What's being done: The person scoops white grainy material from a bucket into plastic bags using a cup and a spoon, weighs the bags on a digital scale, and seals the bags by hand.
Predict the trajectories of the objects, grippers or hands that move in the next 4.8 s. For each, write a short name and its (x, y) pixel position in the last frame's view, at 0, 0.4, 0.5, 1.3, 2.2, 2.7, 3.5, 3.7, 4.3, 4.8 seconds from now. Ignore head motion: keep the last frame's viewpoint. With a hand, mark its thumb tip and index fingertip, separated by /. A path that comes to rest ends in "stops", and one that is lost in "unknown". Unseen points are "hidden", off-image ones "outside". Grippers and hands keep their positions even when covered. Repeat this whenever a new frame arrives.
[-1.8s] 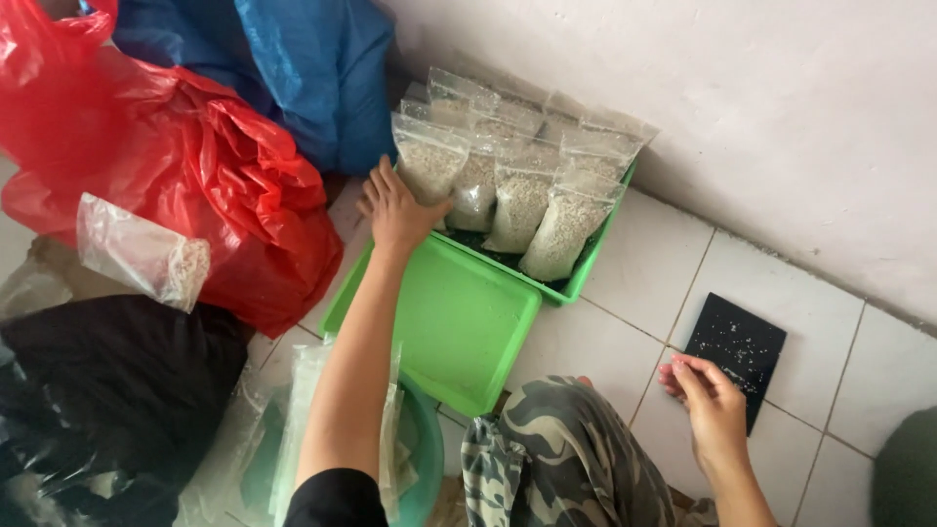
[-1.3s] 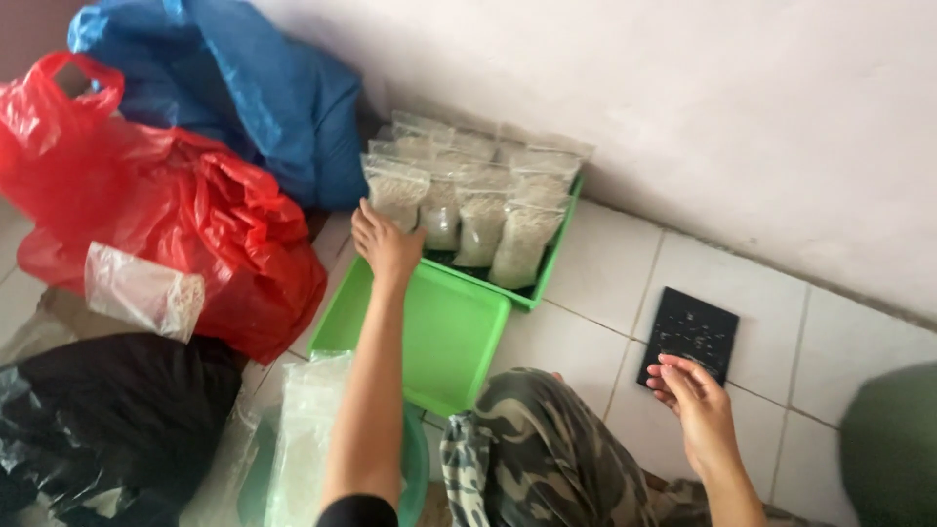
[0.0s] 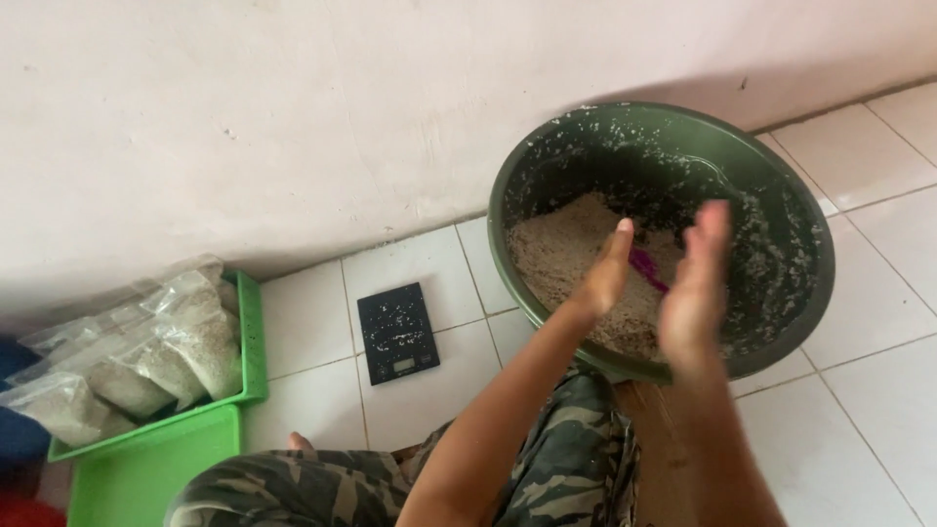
clear plastic zip bag: hidden hidden hidden outside outside (554, 287) (695, 273) (658, 267) (547, 229) (550, 225)
purple plastic spoon: (644, 266) (644, 266) (644, 266) (644, 266) (644, 266) (644, 266) (644, 266) (644, 266) (644, 266) (618, 273)
left hand: (625, 221)/(625, 225) (481, 310)/(480, 258) (382, 384)/(371, 328) outside outside (525, 250)/(496, 214) (624, 248)/(645, 250) (630, 221)/(593, 220) (565, 252)/(530, 201) (574, 247)/(535, 205)
right hand: (712, 234)/(721, 203) (633, 271)/(658, 241) (505, 323)/(510, 282) (339, 442)/(333, 440) (381, 455)/(375, 439) (573, 363)/(611, 299) (712, 341)/(756, 305) (724, 348)/(753, 311) (679, 292)/(684, 293) (660, 312)/(669, 312)

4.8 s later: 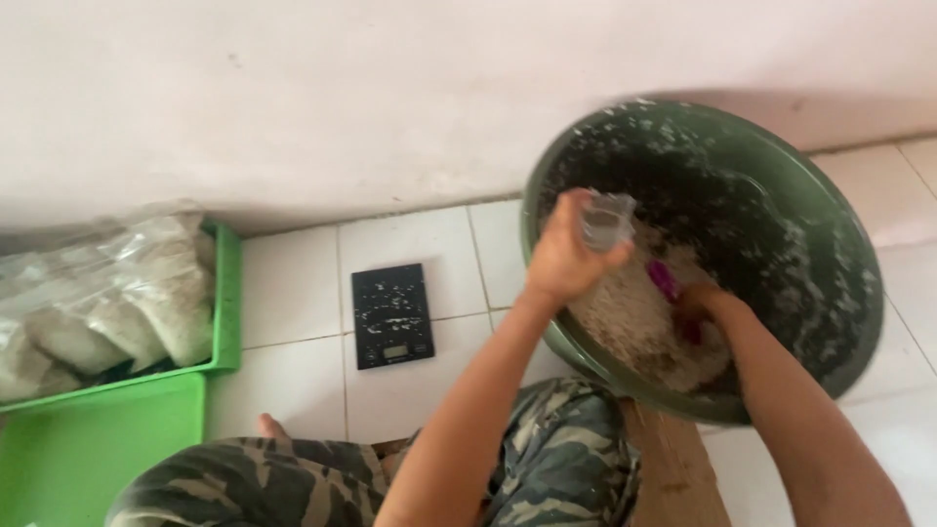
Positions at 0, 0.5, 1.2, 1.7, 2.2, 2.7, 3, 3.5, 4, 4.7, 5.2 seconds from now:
clear plastic zip bag: (605, 224) (588, 212) (600, 209) (606, 214) (627, 233) (676, 268) (674, 267) (638, 233) (634, 233) (647, 247) (653, 251)
purple plastic spoon: (668, 287) (660, 284) (677, 255) (677, 273) (677, 298) (751, 261) (699, 257) (748, 266) (733, 270) (716, 274) (675, 242)
left hand: (630, 252)/(590, 199) (617, 229)/(571, 185) (622, 227)/(578, 181) (636, 238)/(590, 184) (637, 255)/(613, 194) (678, 304)/(677, 224) (678, 308)/(668, 221) (642, 277)/(628, 202) (645, 267)/(617, 191) (656, 283)/(638, 204) (629, 290)/(640, 201)
right hand: (673, 326)/(682, 327) (672, 311)/(685, 310) (711, 264)/(720, 263) (663, 288)/(664, 280) (688, 297)/(685, 305) (798, 264)/(782, 271) (713, 254)/(740, 288) (807, 271)/(814, 307) (650, 321)/(662, 333) (756, 275)/(748, 282) (691, 233)/(694, 243)

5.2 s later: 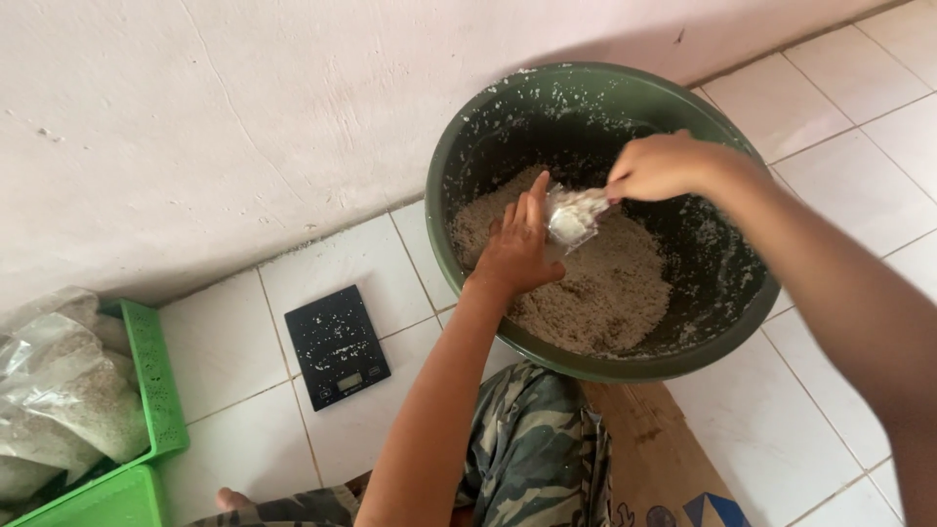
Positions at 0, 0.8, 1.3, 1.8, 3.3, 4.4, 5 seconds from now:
clear plastic zip bag: (570, 221) (539, 196) (569, 216) stops
purple plastic spoon: (590, 206) (622, 252) (600, 273) (668, 191) (584, 258) (574, 217) (599, 285)
left hand: (557, 264)/(545, 174) (558, 243)/(507, 153) (571, 266)/(544, 164) stops
right hand: (601, 194)/(609, 202) (651, 237)/(655, 243) (610, 267)/(616, 274) (710, 179)/(701, 189) (602, 253)/(612, 259) (601, 211)/(611, 217) (621, 212)/(620, 218)

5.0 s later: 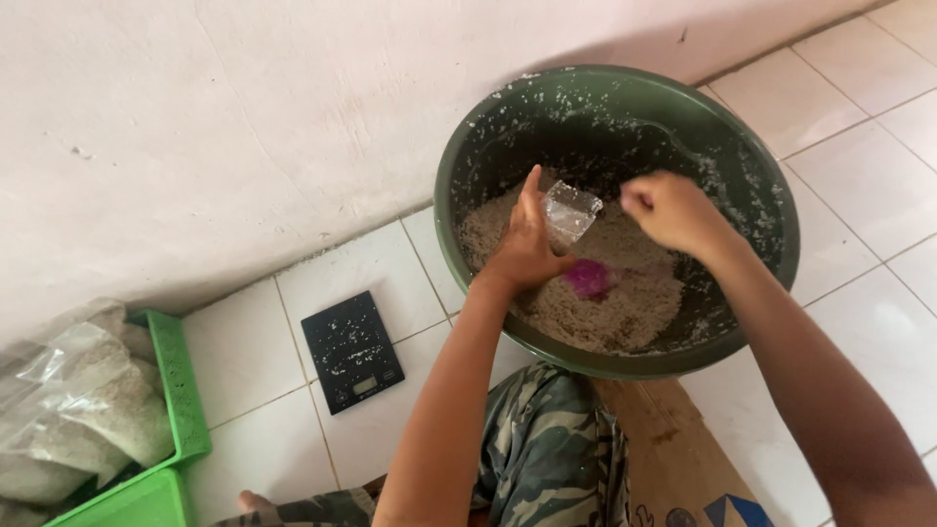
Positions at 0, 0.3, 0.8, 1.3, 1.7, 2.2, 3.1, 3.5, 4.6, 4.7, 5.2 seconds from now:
clear plastic zip bag: (567, 215) (565, 215) (568, 216) (576, 209) (599, 193) (605, 194) (599, 195) (567, 216) (567, 196) (570, 195) (619, 166)
left hand: (577, 258)/(540, 165) (578, 258)/(541, 165) (574, 260)/(540, 168) (570, 224)/(517, 156) (595, 273)/(595, 228) (596, 262)/(589, 198) (561, 190)/(569, 170) (541, 182)/(550, 181) (520, 177)/(530, 180) (522, 178)/(530, 176) (558, 249)/(566, 223)
right hand: (627, 209)/(625, 215) (557, 199)/(550, 186) (610, 236)/(598, 210) (614, 196)/(612, 187) (614, 194)/(649, 134) (613, 174)/(622, 184) (644, 161)/(637, 162) (590, 188)/(589, 188) (607, 180)/(605, 176) (616, 176)/(616, 174) (690, 129)/(689, 128)

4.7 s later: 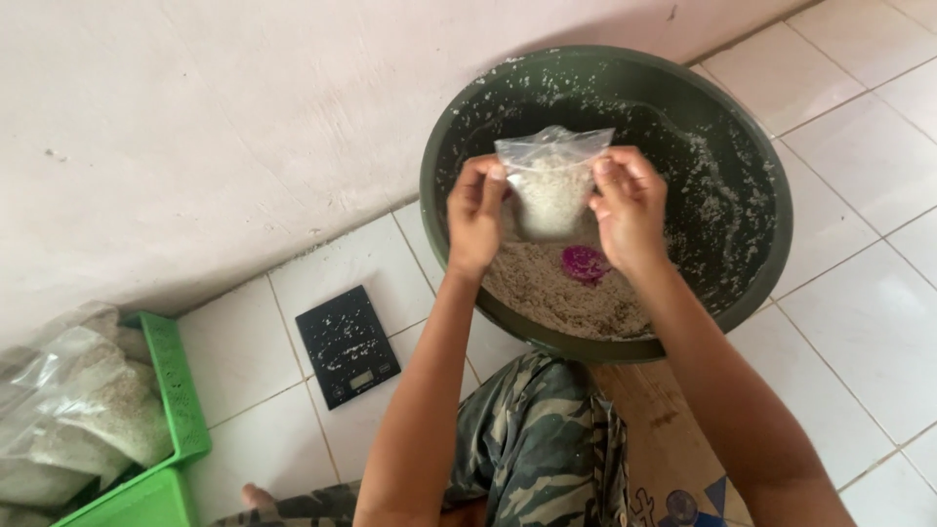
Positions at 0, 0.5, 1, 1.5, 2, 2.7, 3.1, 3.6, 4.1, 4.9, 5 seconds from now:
clear plastic zip bag: (550, 184) (600, 153) (328, 280) (303, 338) (312, 338) (310, 335) (309, 340) (306, 347) (529, 281) (564, 262) (564, 261)
left hand: (500, 169)/(509, 167) (542, 241)/(550, 214) (272, 292)/(267, 279) (278, 348)/(279, 345) (288, 356)/(285, 346) (285, 356)/(282, 345) (279, 349)/(283, 342) (249, 348)/(253, 349) (443, 239)/(452, 239) (546, 228)/(532, 219) (548, 227)/(533, 216)
right hand: (598, 163)/(598, 161) (669, 112)/(669, 111) (375, 219)/(379, 216) (323, 320)/(324, 314) (336, 328)/(331, 313) (342, 321)/(335, 301) (333, 321)/(332, 311) (358, 310)/(355, 306) (584, 218)/(578, 216) (590, 223)/(591, 212) (589, 223)/(592, 211)

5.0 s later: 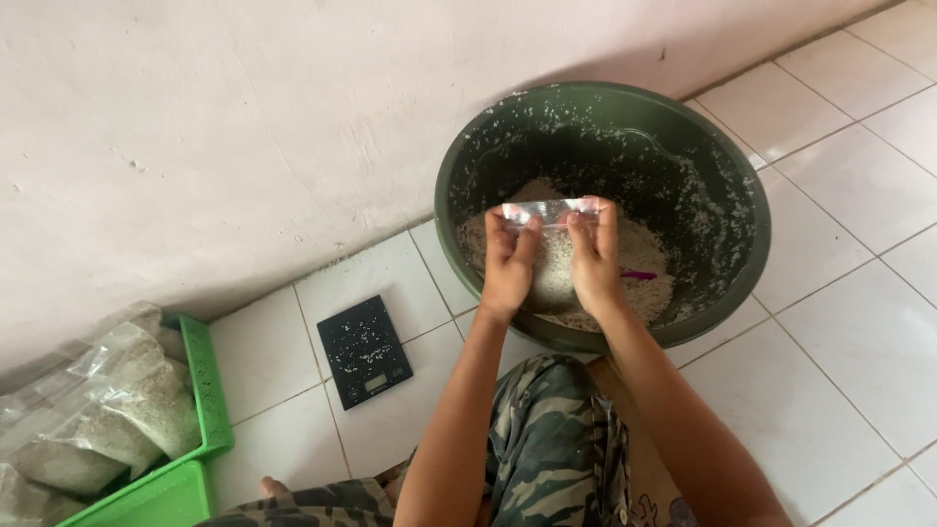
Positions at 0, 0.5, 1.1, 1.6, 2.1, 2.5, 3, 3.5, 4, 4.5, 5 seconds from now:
left hand: (537, 221)/(525, 212) (537, 228)/(522, 214) (537, 229)/(521, 212) (537, 232)/(519, 212) (532, 231)/(517, 215) (530, 233)/(513, 213) (531, 226)/(517, 215) (531, 219)/(537, 223) (522, 219)/(527, 225) (509, 219)/(511, 222) (508, 219)/(509, 223)
right hand: (573, 218)/(576, 209) (558, 225)/(571, 208) (555, 231)/(572, 214) (550, 233)/(569, 214) (560, 231)/(575, 222) (559, 227)/(575, 221) (559, 224)/(576, 218) (563, 219)/(583, 212) (564, 218)/(583, 213) (562, 214)/(565, 215) (569, 211)/(572, 211)

